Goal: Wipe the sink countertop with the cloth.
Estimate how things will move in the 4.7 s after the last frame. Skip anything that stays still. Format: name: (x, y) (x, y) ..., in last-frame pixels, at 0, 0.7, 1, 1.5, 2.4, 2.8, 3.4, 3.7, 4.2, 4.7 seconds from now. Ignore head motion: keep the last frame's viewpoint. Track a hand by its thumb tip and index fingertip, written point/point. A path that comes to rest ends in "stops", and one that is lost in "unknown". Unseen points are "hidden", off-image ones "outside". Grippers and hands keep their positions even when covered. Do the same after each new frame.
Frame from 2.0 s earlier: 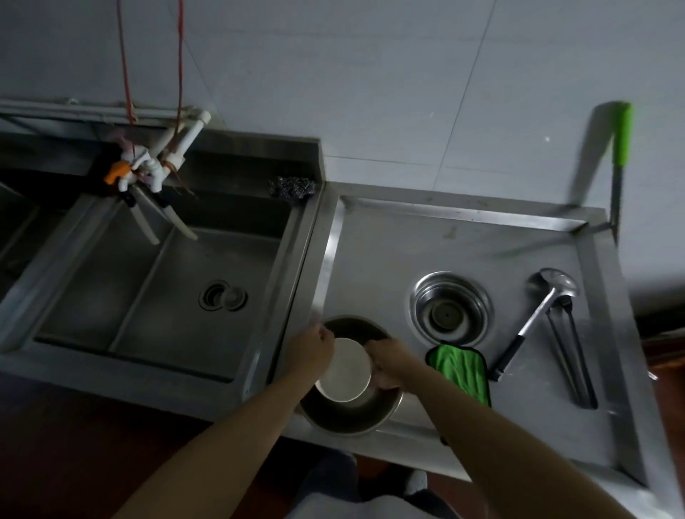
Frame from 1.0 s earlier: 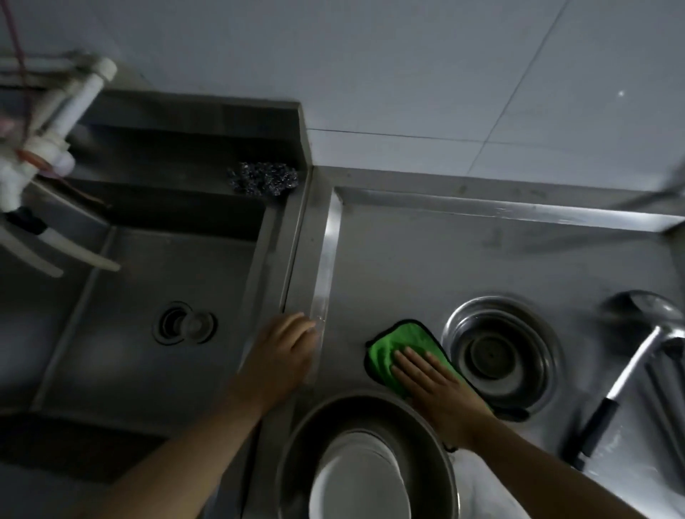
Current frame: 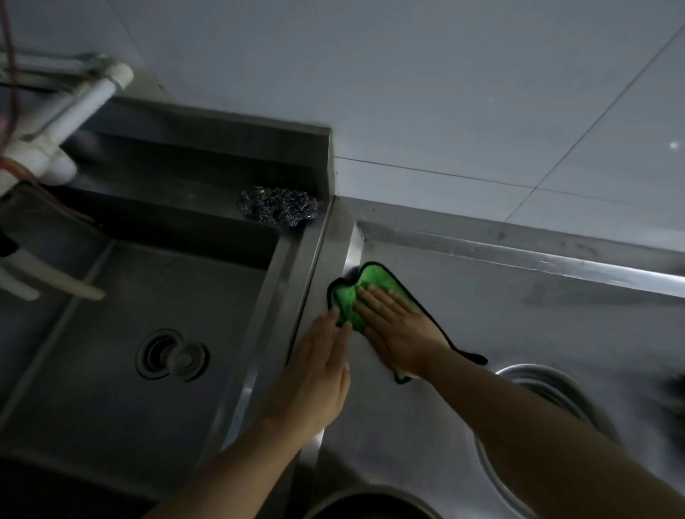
green and grey cleaning cloth: (380, 310) (399, 371) (392, 271) (354, 289) (440, 284) (378, 234) (567, 260) (561, 271) (396, 292) (615, 315)
left hand: (343, 361)/(341, 324) (353, 381)/(337, 340) (357, 386)/(339, 340) (356, 393)/(344, 366) (354, 386)/(344, 365) (358, 383)/(343, 372) (358, 382)/(344, 369) (355, 383)/(345, 366) (351, 383)/(343, 367) (465, 378)/(467, 339)
right hand: (368, 326)/(359, 298) (390, 399)/(376, 362) (373, 277)/(378, 250) (338, 309)/(326, 280) (425, 294)/(435, 267) (365, 245)/(368, 214) (574, 272)/(576, 253) (532, 262)/(556, 246) (375, 299)/(375, 270) (600, 316)/(609, 294)

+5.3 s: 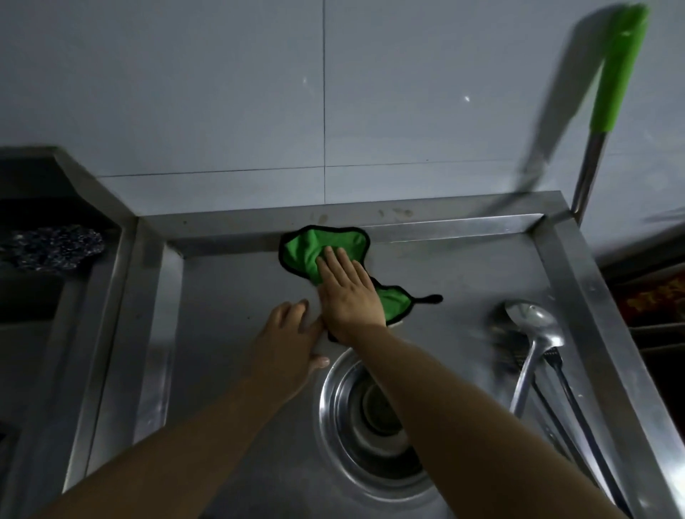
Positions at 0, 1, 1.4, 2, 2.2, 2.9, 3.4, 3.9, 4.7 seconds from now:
green and grey cleaning cloth: (342, 273) (425, 288) (425, 288) (425, 288) (425, 288) (425, 288) (418, 279) (527, 273) (450, 298)
steel ladle with black handle: (523, 385) (525, 403) (516, 403) (366, 332) (252, 341) (208, 367) (191, 356) stops
metal tongs: (578, 428) (591, 409) (584, 427) (444, 326) (328, 326) (249, 356) stops
left hand: (322, 377)/(318, 326) (514, 444)/(485, 427) (510, 447)/(500, 440) (381, 392)/(362, 385) (248, 384)/(237, 386) (218, 404)/(198, 416) (365, 317)/(362, 309) (371, 309)/(364, 299) (308, 285)/(314, 281)
right hand: (323, 285)/(322, 255) (575, 441)/(600, 419) (583, 471)/(589, 468) (455, 383)/(464, 382) (328, 373)/(348, 370) (259, 368)/(286, 369) (386, 270)/(383, 245) (507, 257)/(511, 237) (425, 284)/(432, 259)

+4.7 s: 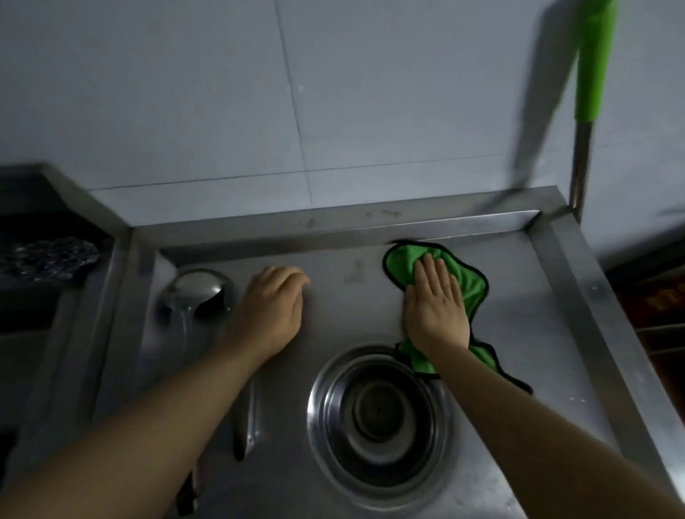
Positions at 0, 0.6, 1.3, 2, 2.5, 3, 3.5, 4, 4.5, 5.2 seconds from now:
green and grey cleaning cloth: (441, 300) (320, 363) (538, 338) (524, 287) outside outside (546, 360) outside outside outside
left hand: (294, 289)/(301, 285) (287, 305)/(296, 300) (436, 329)/(434, 320) (447, 329)/(436, 320) (469, 436)/(459, 421) outside outside outside outside outside
right hand: (415, 286)/(423, 260) (291, 386)/(283, 355) (522, 324)/(528, 299) (504, 271)/(502, 247) outside/(494, 473) outside/(498, 486) (515, 346)/(513, 314) outside/(415, 515) outside/(493, 502) outside

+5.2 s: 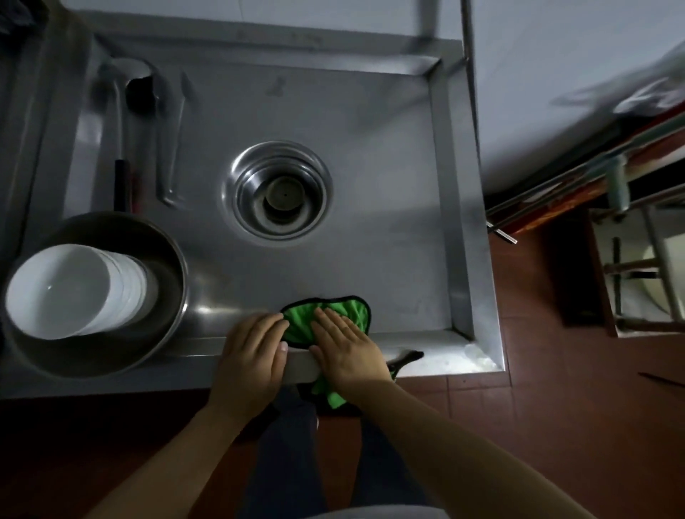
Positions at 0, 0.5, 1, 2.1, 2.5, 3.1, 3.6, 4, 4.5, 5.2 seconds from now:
green and grey cleaning cloth: (332, 337) (433, 333) (417, 248) (444, 122) (456, 241) (450, 338) (433, 252) (423, 195) (419, 201) (414, 159)
left hand: (279, 339)/(279, 321) (387, 326)/(385, 309) (378, 253)/(375, 243) (379, 173)/(371, 162) (384, 187)/(378, 179) (396, 297)/(392, 286) (374, 272)/(373, 262) (384, 217)/(381, 209) (393, 141)/(399, 139) (377, 211)/(379, 207)
right hand: (313, 347)/(316, 327) (421, 343)/(420, 328) (399, 241)/(406, 215) (441, 110)/(445, 85) (452, 234)/(462, 207) (423, 336)/(424, 313) (401, 246)/(410, 219) (404, 168)/(401, 149) (441, 152)/(434, 150) (405, 177)/(406, 159)

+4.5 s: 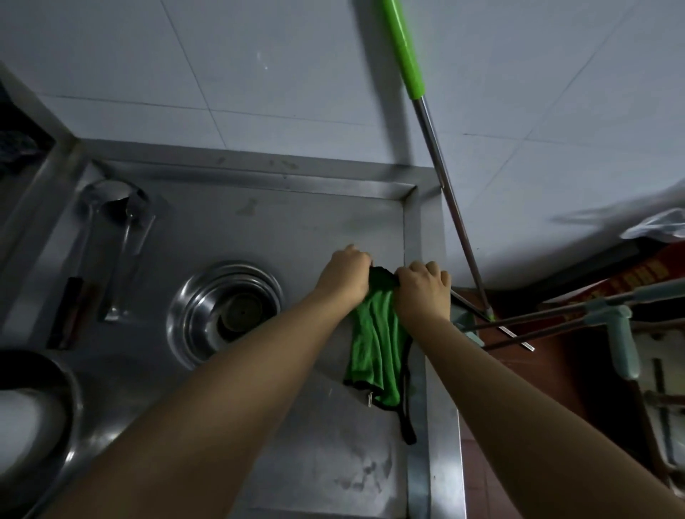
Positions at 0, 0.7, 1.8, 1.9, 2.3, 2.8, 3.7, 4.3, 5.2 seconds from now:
green and grey cleaning cloth: (380, 337) (373, 294) (339, 223) (379, 238) (316, 297) (301, 380) (244, 475) (247, 442) (308, 447)
left hand: (354, 270)/(364, 266) (326, 350)/(331, 345) (279, 344)/(283, 338) (278, 343)/(281, 337) (248, 405)/(252, 392) (233, 450)/(239, 432) outside outside/(175, 503) (248, 450)/(251, 443)
right hand: (406, 286)/(401, 281) (360, 315)/(366, 291) (319, 226)/(323, 205) (356, 233)/(364, 213) (295, 302)/(300, 275) (272, 384)/(284, 353) (207, 506)/(227, 445) (227, 463)/(222, 416) (325, 486)/(323, 443)

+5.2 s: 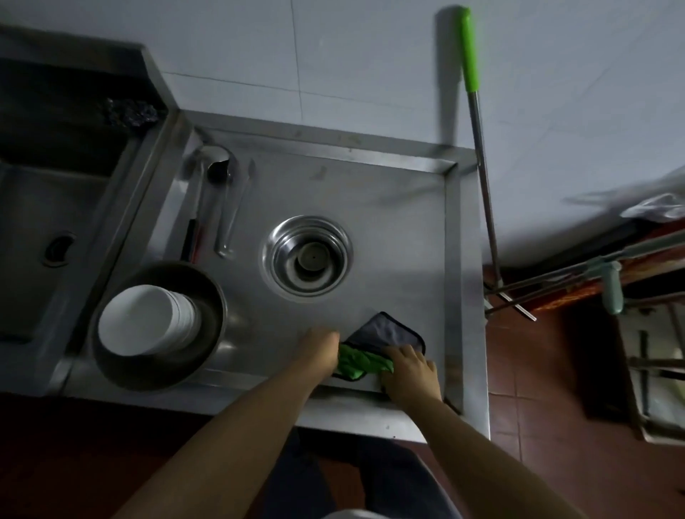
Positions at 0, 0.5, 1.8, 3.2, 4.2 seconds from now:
green and grey cleaning cloth: (375, 349) (369, 339) (376, 350) (375, 334) (407, 339)
left hand: (331, 349)/(331, 346) (329, 323)/(334, 309) (325, 366)/(328, 362) (326, 341)/(323, 344) (389, 326)/(386, 315)
right hand: (390, 372)/(386, 347) (417, 340)/(410, 330) (437, 383)/(426, 381) (341, 321)/(320, 309) (433, 324)/(425, 318)

